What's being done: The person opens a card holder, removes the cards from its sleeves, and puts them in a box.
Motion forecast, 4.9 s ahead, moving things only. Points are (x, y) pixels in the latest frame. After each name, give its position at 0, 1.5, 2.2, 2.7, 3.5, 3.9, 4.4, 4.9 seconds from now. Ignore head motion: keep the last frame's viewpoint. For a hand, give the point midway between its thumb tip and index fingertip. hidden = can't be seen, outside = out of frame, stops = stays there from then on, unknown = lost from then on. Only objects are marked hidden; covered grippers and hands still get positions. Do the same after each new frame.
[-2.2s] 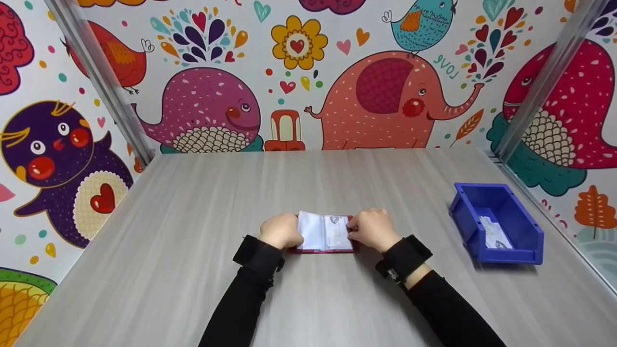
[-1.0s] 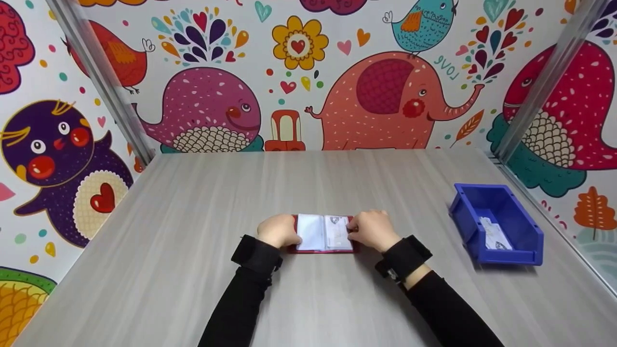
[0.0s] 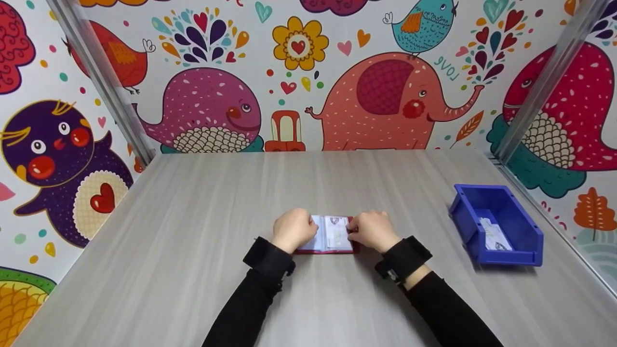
white printed card: (336, 232) (336, 232) (336, 233) (336, 232) (337, 232) (336, 232) (333, 231) (324, 230)
left hand: (309, 232) (319, 240) (319, 239) (322, 237) (324, 236) (324, 235) (319, 236) (310, 236)

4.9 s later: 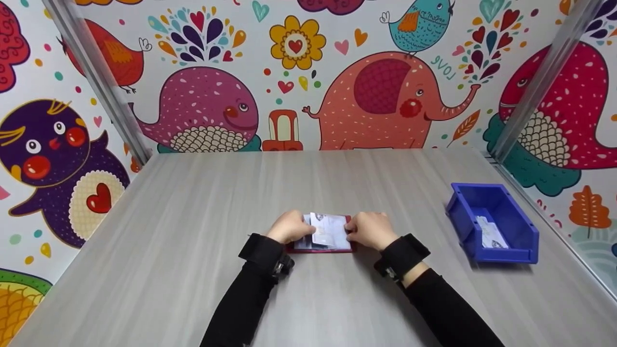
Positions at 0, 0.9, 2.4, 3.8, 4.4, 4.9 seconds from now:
white printed card: (322, 229) (313, 224) (332, 223) (337, 219) (356, 215) (369, 211)
left hand: (308, 235) (300, 232) (314, 232) (315, 229) (301, 225) (296, 231)
right hand: (345, 237) (346, 233) (341, 233) (348, 228) (367, 223) (380, 219)

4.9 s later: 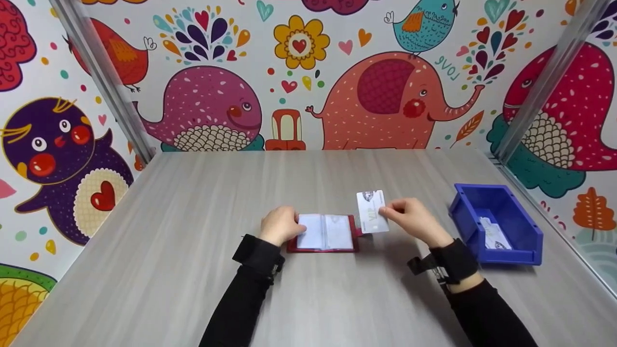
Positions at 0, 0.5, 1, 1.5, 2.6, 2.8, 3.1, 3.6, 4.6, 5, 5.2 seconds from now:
white printed card: (372, 211) (384, 209) (412, 204) (442, 203) (504, 208) (495, 234) stops
right hand: (383, 219) (394, 218) (421, 213) (452, 212) (521, 210) (520, 213) (518, 212) (503, 212) (429, 214) (384, 224) (369, 226)

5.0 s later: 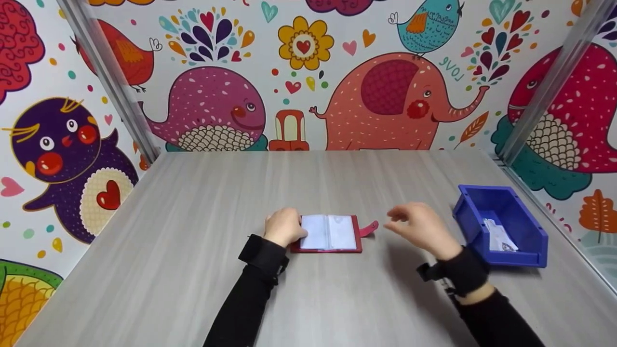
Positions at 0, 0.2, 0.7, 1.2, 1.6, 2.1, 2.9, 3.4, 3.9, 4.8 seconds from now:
left hand: (301, 235) (301, 235) (301, 235) (301, 235) (301, 235) (300, 235) (301, 235) (301, 235) (316, 227) (336, 237)
right hand: (387, 225) (372, 227) (355, 229) (353, 232) (352, 234) (350, 236) (352, 241) stops

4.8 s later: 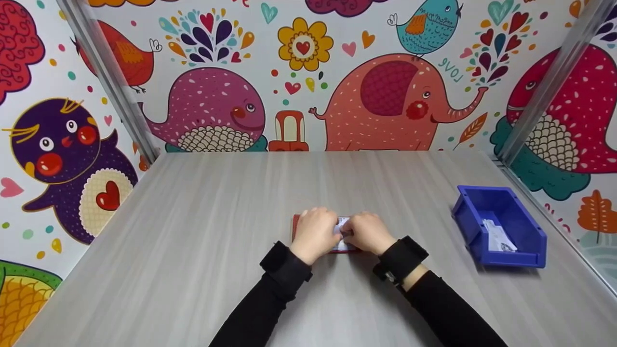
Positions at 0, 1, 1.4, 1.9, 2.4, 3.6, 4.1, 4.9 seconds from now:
left hand: (335, 237) (333, 241) (331, 239) (318, 236) (307, 233) (298, 237) (298, 236) (311, 234)
right hand: (348, 243) (349, 243) (348, 241) (349, 225) (351, 229) (351, 239) stops

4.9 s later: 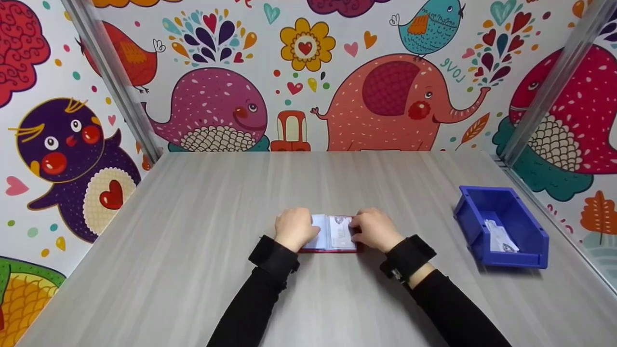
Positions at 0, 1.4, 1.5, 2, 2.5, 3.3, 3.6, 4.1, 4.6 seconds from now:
left hand: (312, 234) (323, 239) (323, 239) (323, 237) (323, 236) (329, 234) (328, 234) (323, 234) (316, 235)

